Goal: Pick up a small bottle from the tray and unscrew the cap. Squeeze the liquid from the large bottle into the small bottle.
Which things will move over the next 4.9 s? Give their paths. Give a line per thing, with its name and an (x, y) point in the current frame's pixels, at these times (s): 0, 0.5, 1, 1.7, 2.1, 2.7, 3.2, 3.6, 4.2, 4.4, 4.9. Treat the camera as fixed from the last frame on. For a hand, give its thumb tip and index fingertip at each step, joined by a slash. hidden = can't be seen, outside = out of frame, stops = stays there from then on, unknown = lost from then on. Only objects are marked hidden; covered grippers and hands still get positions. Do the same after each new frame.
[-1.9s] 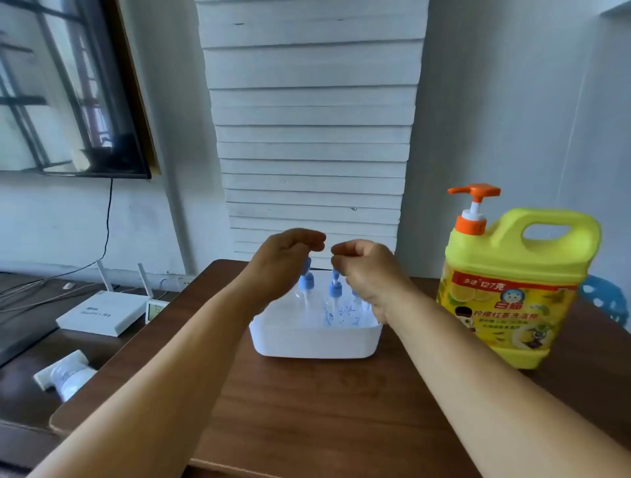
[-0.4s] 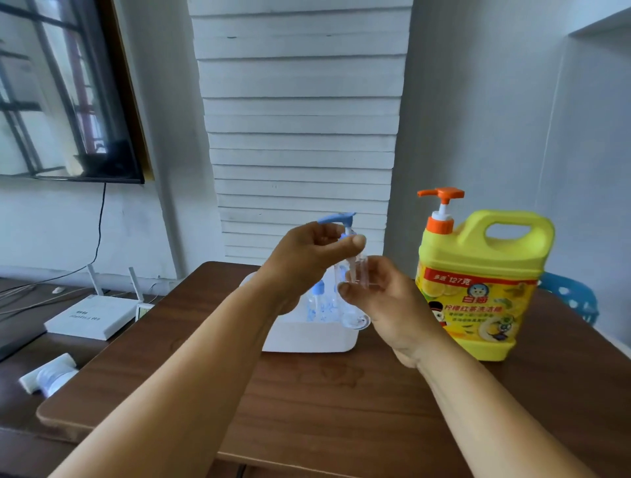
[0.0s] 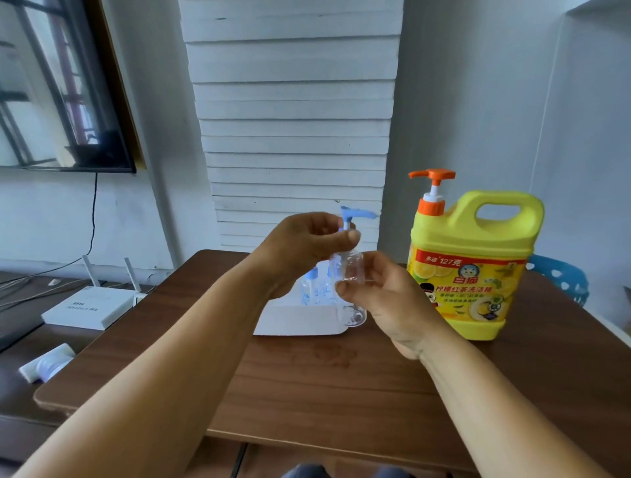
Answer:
small clear plastic bottle: (350, 288) (363, 301) (370, 297) (360, 297) (367, 260) (391, 200) (392, 189) (394, 188) (394, 190) (394, 195) (393, 199)
blue pump head with tube: (349, 221) (350, 140) (333, 336) (318, 331) stops
left hand: (356, 232)/(354, 234) (358, 149)/(355, 144) (336, 336)/(331, 324) (344, 295)/(343, 274) (378, 250)/(375, 231) (409, 198)/(399, 186) (409, 188)/(403, 165) (413, 189)/(405, 167) (410, 191)/(405, 171) (410, 197)/(404, 178) (411, 201)/(404, 185)
right hand: (333, 283)/(340, 266) (349, 297)/(358, 282) (362, 286)/(375, 270) (351, 288)/(358, 266) (383, 249)/(373, 229) (435, 159)/(426, 170) (430, 160)/(421, 164) (431, 160)/(422, 169) (429, 164)/(422, 173) (425, 172)/(418, 172) (422, 180)/(417, 175)

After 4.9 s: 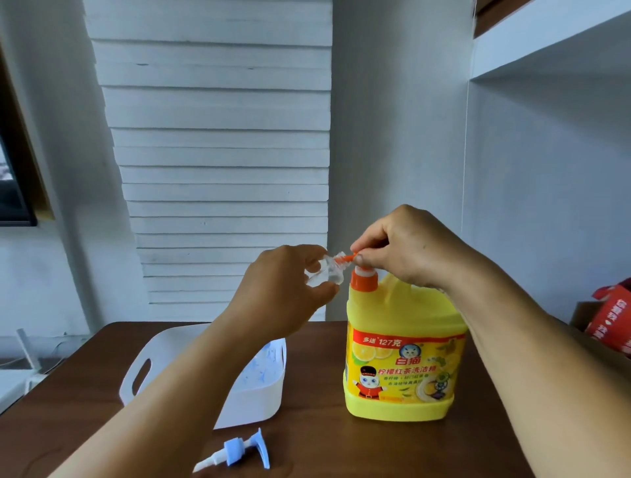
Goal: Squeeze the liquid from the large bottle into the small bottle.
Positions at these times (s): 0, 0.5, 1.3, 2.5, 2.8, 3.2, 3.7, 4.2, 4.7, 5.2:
small clear plastic bottle: (321, 274) (322, 268) (321, 264) (323, 264) (323, 262) (322, 271) (322, 261) (321, 262) (321, 271) (320, 265)
orange pump head of the detergent jug: (360, 258) (359, 251) (359, 247) (360, 248) (360, 248) (358, 256) (359, 246) (358, 245) (359, 256) (359, 251)

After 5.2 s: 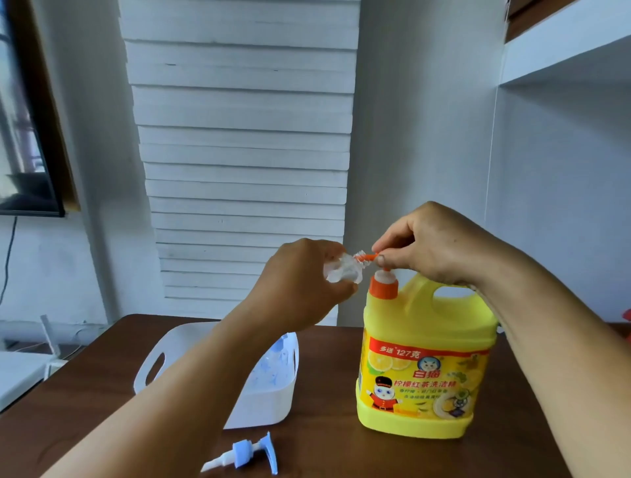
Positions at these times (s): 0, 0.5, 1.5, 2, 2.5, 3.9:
left hand: (358, 279)/(353, 257) (357, 275)/(352, 256) (357, 278)/(353, 260) (358, 275)/(353, 255) (359, 280)/(357, 270) (358, 279)/(351, 261)

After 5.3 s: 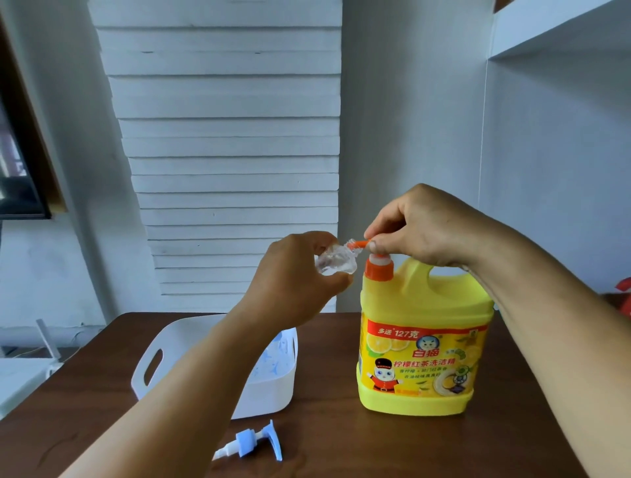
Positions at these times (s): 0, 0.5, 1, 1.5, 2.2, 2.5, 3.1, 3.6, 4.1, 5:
left hand: (354, 270)/(347, 253) (354, 274)/(346, 250) (352, 272)/(348, 253) (353, 269)/(347, 249) (354, 270)/(346, 249) (354, 263)/(345, 240) stops
right hand: (362, 243)/(359, 237) (362, 245)/(359, 239) (361, 243)/(358, 240) (363, 239)/(359, 235) (362, 241)/(359, 237) (362, 233)/(360, 229) stops

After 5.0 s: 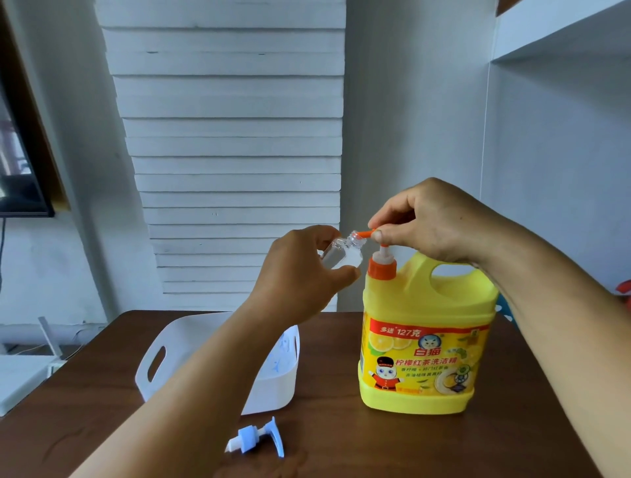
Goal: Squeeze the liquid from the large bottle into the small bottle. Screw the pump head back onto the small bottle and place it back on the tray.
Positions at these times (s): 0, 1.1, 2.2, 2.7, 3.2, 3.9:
small clear plastic bottle: (339, 256) (297, 294) (174, 412) (197, 423) (214, 414) (211, 419)
blue pump head with tube: (251, 438) (251, 438) (240, 439) (260, 288) (216, 313) (213, 337)
left hand: (360, 265)/(349, 240) (320, 282)/(303, 256) (197, 390)/(175, 357) (219, 407)/(204, 367) (231, 406)/(223, 361) (235, 396)/(225, 354)
right hand: (368, 232)/(364, 227) (323, 233)/(321, 221) (233, 392)/(247, 415) (251, 287)/(277, 267) (207, 320)/(204, 296) (182, 362)/(207, 348)

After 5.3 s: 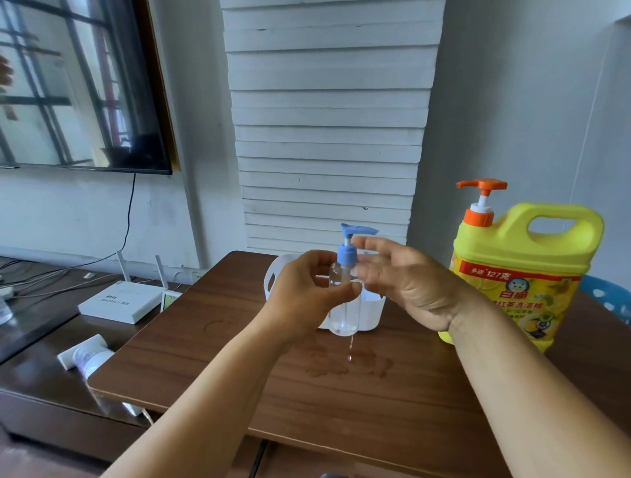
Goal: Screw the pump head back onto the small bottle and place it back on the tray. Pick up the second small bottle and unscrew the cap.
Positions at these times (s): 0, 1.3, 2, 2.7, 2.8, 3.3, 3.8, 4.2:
small clear plastic bottle: (344, 300) (313, 238) (297, 277) (299, 275) stops
blue pump head with tube: (348, 248) (310, 193) (299, 241) (301, 247) (301, 248) (303, 253) stops
small clear plastic bottle: (344, 286) (344, 286) (339, 284) (339, 266) (349, 262) (382, 263) (396, 278) (405, 289)
blue pump head with tube: (345, 264) (345, 264) (344, 257) (346, 236) (354, 227) (378, 214) (402, 228) (418, 240)
left hand: (362, 286)/(347, 262) (314, 198)/(310, 220) (298, 243)/(295, 261) (327, 239)/(316, 204) (339, 230)/(335, 201) (390, 224)/(398, 229) (426, 230)/(410, 239) (424, 249)/(423, 251)
right hand: (350, 274)/(344, 246) (325, 316)/(323, 305) (336, 252)/(330, 231) (347, 225)/(332, 214) (352, 219)/(336, 207) (384, 232)/(384, 214) (381, 273)/(385, 257) (391, 284)/(393, 269)

